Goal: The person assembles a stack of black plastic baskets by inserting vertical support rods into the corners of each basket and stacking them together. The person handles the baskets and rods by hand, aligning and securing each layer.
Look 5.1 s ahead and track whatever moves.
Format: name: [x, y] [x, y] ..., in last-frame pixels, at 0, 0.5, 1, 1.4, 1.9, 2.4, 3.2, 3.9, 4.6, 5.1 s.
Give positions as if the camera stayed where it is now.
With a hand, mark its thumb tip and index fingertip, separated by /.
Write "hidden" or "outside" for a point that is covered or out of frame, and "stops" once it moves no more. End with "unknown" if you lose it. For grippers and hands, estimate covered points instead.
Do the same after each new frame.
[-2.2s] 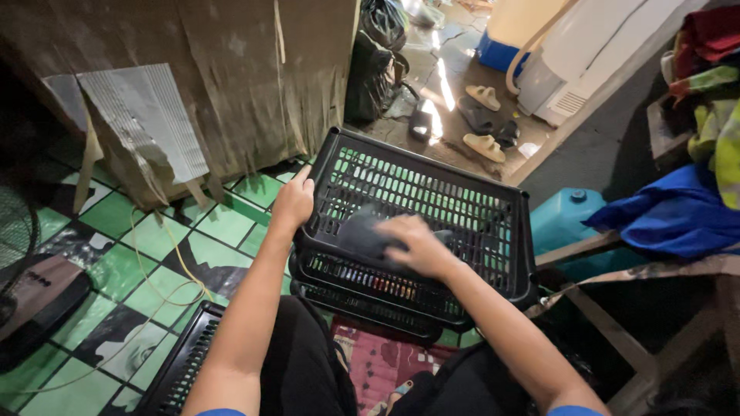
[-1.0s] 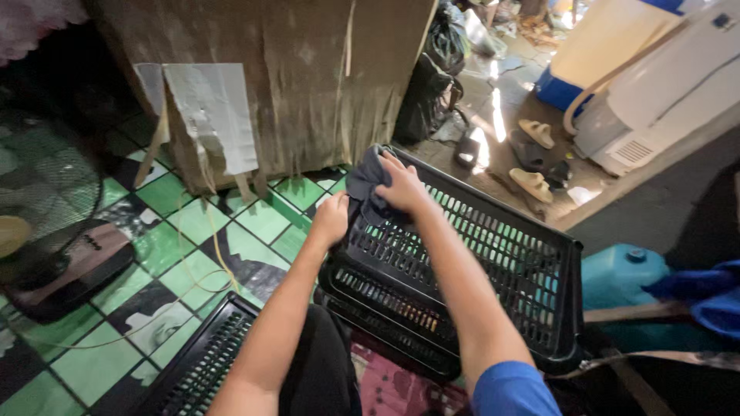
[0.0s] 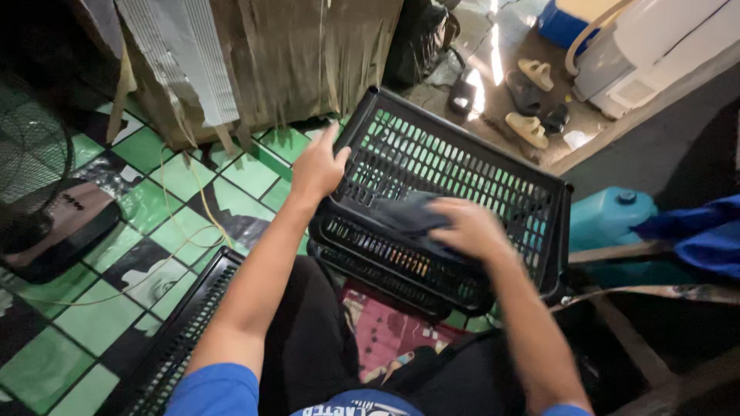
dark gray cloth: [414, 220] [490, 228] [480, 250] [418, 244] [419, 258] [430, 268] stops
black support rod: hidden hidden hidden hidden hidden hidden hidden hidden [530, 217] [520, 201]
black support rod: hidden hidden hidden hidden hidden hidden hidden [263, 324] [479, 184] [481, 216]
black support rod: hidden hidden hidden hidden hidden hidden hidden [270, 331] [473, 190] [467, 227]
black support rod: hidden hidden hidden hidden hidden hidden hidden [255, 328] [450, 173] [464, 194]
left hand: [347, 150]/[333, 122] [411, 193]/[399, 148] [288, 191]/[270, 143] [139, 377]/[88, 397] [281, 383]/[250, 348] [290, 379]/[269, 360] [260, 380]/[247, 349] [265, 367]/[235, 337] [438, 217]/[443, 183] [465, 214]/[489, 170]
right hand: [435, 237]/[431, 207] [491, 236]/[512, 213] [477, 270]/[492, 261] [433, 269]/[434, 240] [430, 279]/[446, 249] [425, 307]/[426, 277] [400, 301]/[396, 279] [394, 304]/[389, 284] [510, 215]/[496, 219] [506, 223]/[499, 227]

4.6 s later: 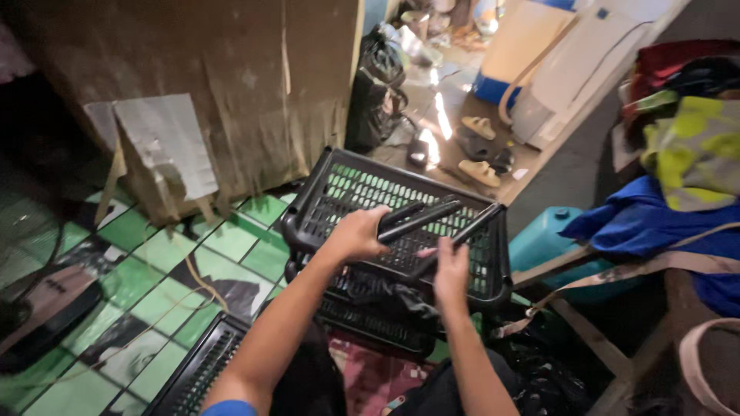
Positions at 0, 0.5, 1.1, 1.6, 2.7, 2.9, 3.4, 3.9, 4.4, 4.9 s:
black plastic tiered basket rack: [399, 231] [399, 231] [400, 235] [406, 236] [413, 241] [413, 237] [412, 233] [405, 238] [398, 226] [398, 226]
black support rod: [462, 237] [455, 227] [362, 216] [312, 200] [309, 192] [315, 185] [309, 192] [304, 187] [301, 194] [296, 204]
black support rod: [419, 217] [423, 242] [402, 251] [402, 251] [402, 251] [402, 251] [402, 251] [402, 251] [402, 251] [414, 248]
black support rod: [419, 224] [418, 256] [412, 265] stops
black support rod: [399, 214] [413, 229] [384, 242] stops
left hand: [387, 248]/[387, 219] [408, 242]/[418, 202] [301, 223]/[278, 198] [313, 220]/[300, 198] [315, 212]/[305, 203] [312, 213]/[304, 203] [312, 213]/[304, 204] [304, 219]/[298, 209] [319, 151]/[312, 125] [328, 137]/[318, 139]
right hand: [446, 238]/[438, 244] [448, 247]/[445, 252] [367, 234]/[369, 212] [339, 201]/[328, 194] [233, 158]/[251, 142] [249, 135]/[269, 123] [244, 162]/[261, 135] [341, 187]/[341, 152] [459, 272]/[462, 247] [440, 271]/[444, 250]

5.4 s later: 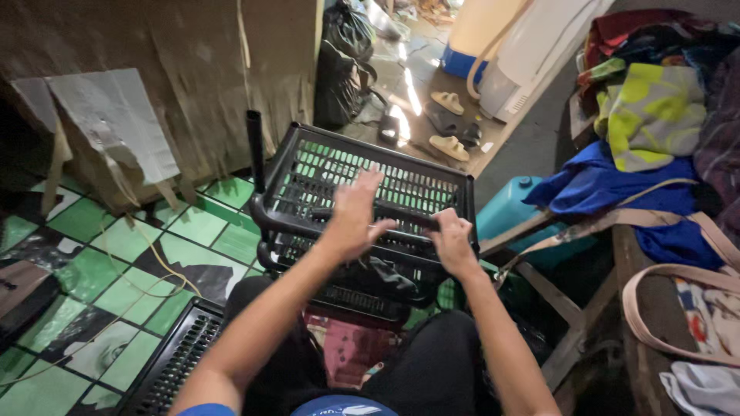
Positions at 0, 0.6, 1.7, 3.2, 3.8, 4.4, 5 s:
black support rod: [407, 216] [523, 211] [517, 217] [514, 223] [525, 213] [509, 227] [501, 219]
left hand: [395, 224]/[379, 172] [516, 226]/[519, 200] [490, 247]/[493, 232] [497, 253]/[498, 236] [457, 279]/[471, 262] [427, 286]/[446, 270] [468, 257]/[471, 243]
right hand: [427, 233]/[432, 221] [500, 245]/[500, 229] [510, 161]/[506, 158] [492, 179]/[513, 167] [519, 153]/[506, 179] [487, 167]/[474, 203] [462, 172]/[468, 160]

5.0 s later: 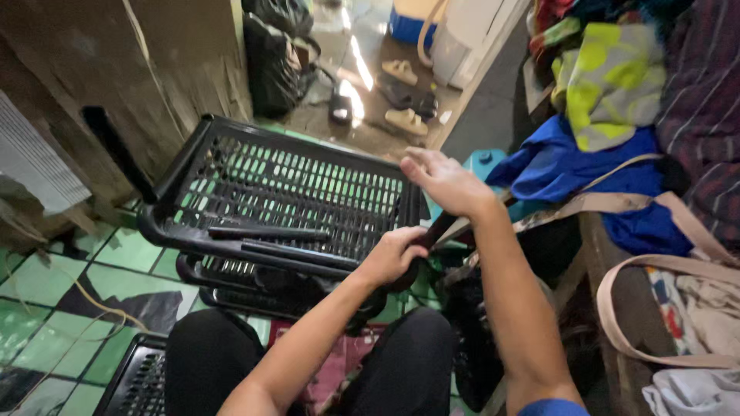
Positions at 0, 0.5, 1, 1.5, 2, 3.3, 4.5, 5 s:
black plastic tiered basket rack: [291, 201] [288, 199] [286, 208] [286, 208] [315, 189] [317, 179] [305, 169] [305, 171]
black support rod: [437, 229] [430, 231] [416, 209] stops
black support rod: [298, 255] [298, 255] [285, 254] [294, 236] [518, 187] [463, 162] [459, 153] [458, 155]
black support rod: [269, 233] [269, 233] [250, 240] [269, 189] stops
left hand: [422, 254]/[425, 238] [422, 253]/[424, 234] [300, 234]/[304, 224] [237, 247]/[165, 251] [286, 221]/[229, 215] [312, 186]/[290, 143] [441, 188]/[448, 181] [438, 190]/[445, 179]
right hand: [400, 167]/[409, 149] [392, 181]/[408, 151] [337, 249]/[343, 242] [365, 254]/[365, 234] [477, 204]/[479, 194] [440, 182]/[451, 171] [440, 95]/[454, 98] [432, 98]/[456, 92]

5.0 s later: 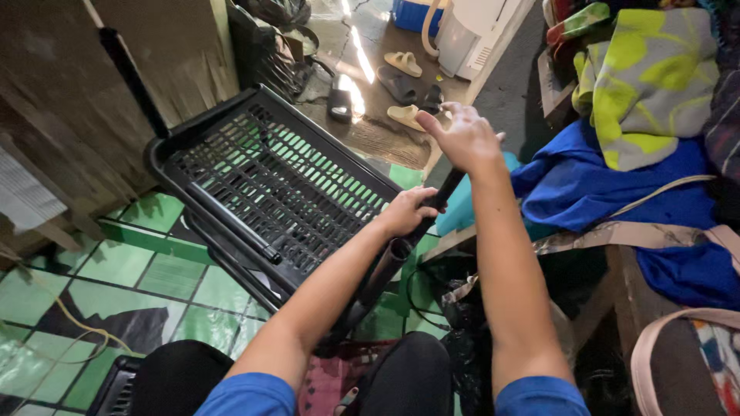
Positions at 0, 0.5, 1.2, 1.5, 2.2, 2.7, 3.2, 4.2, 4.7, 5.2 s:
black plastic tiered basket rack: [283, 199] [292, 214] [302, 206] [303, 211] [311, 235] [313, 227] [322, 238] [325, 241] [328, 229] [322, 209]
black support rod: [450, 185] [414, 158] stops
black support rod: [232, 221] [232, 221] [232, 221] [232, 221] [232, 221] [267, 278] [202, 121] [181, 121] [328, 260] [328, 260]
left hand: [434, 214]/[442, 201] [359, 210]/[370, 184] [206, 205]/[211, 210] [223, 249]/[216, 242] [215, 291]/[204, 287] [152, 198]/[154, 185] [187, 231]/[187, 205] [188, 234]/[191, 216] [222, 184]/[172, 142] [214, 159]/[218, 147]
right hand: [420, 116]/[451, 105] [497, 131]/[506, 113] [377, 277]/[415, 251] [424, 251]/[429, 241] [364, 318]/[398, 302] [273, 288]/[280, 273] [190, 126]/[200, 107] [187, 131]/[216, 93] [421, 311]/[435, 313] [407, 257]/[400, 264]

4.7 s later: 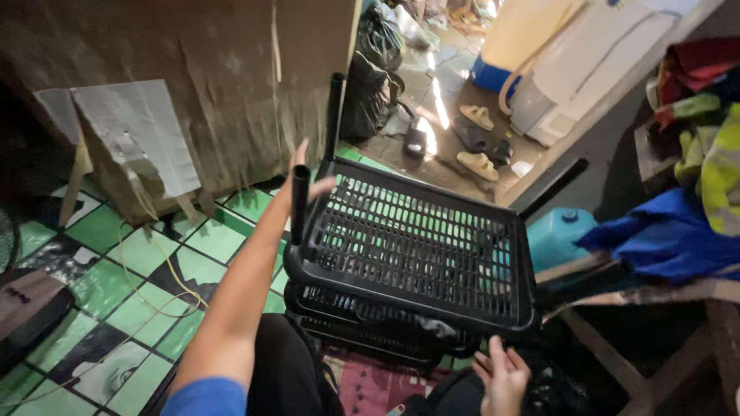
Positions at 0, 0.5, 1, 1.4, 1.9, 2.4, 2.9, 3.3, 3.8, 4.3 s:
black plastic tiered basket rack: [413, 245] [407, 225] [408, 232] [399, 240] [397, 239] [405, 227] [414, 220] [425, 221] [421, 220] [421, 228]
black support rod: [334, 117] [334, 117] [334, 117] [334, 117] [334, 117] [421, 266] [424, 166] [332, 141] [313, 148] [309, 161]
left hand: [332, 185]/[302, 142] [324, 163]/[330, 153] [326, 190]/[314, 172] [304, 209]/[282, 174] [311, 227]/[273, 202] [312, 215]/[270, 193] [303, 202]/[286, 179] [290, 198]/[295, 185] [299, 189]/[292, 178] [297, 190]/[296, 180]
right hand: [495, 340]/[505, 346] [488, 286]/[479, 291] [495, 291]/[490, 295] [494, 293]/[489, 290] [490, 249]/[495, 248] [436, 266]/[428, 249] [391, 199]/[394, 188] [307, 165]/[310, 151] [290, 183]/[291, 163] [235, 93]/[245, 75]

